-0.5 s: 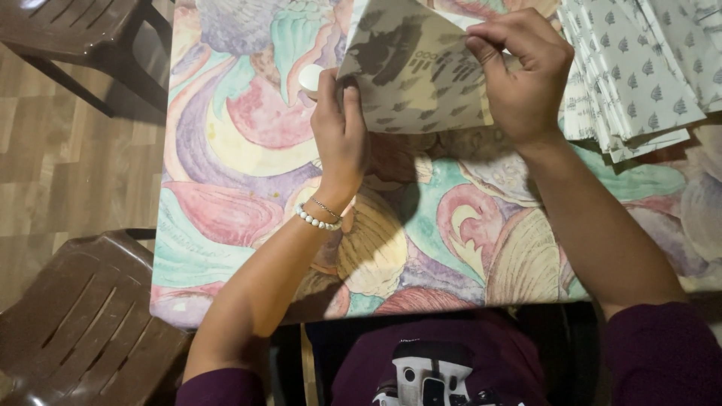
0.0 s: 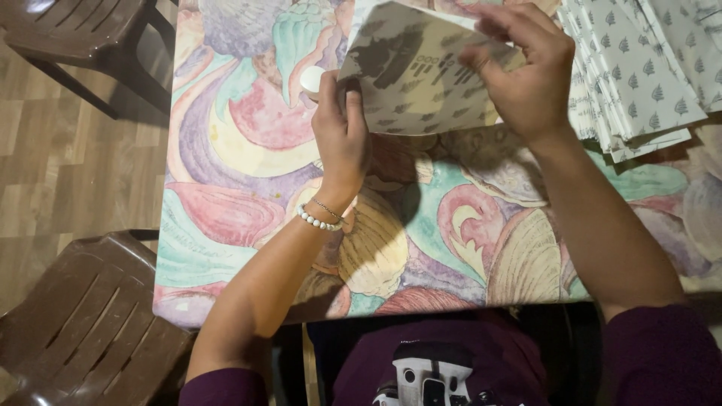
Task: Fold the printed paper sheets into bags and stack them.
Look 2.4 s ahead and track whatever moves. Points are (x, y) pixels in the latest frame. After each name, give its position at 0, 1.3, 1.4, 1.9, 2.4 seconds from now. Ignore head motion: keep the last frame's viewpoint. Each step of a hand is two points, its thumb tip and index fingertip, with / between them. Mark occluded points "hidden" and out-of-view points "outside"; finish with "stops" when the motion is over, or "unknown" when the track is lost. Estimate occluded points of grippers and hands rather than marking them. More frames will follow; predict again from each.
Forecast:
white printed paper sheet: (422, 70) (415, 67) (414, 68) (455, 210) (437, 220)
left hand: (350, 90)/(355, 80) (344, 91)/(345, 86) (344, 93)/(346, 86) (362, 167)/(345, 135) (364, 158)/(372, 157)
right hand: (456, 50)/(480, 23) (459, 26)/(468, 17) (453, 28)/(459, 18) (454, 133)/(447, 133) (430, 156)/(428, 153)

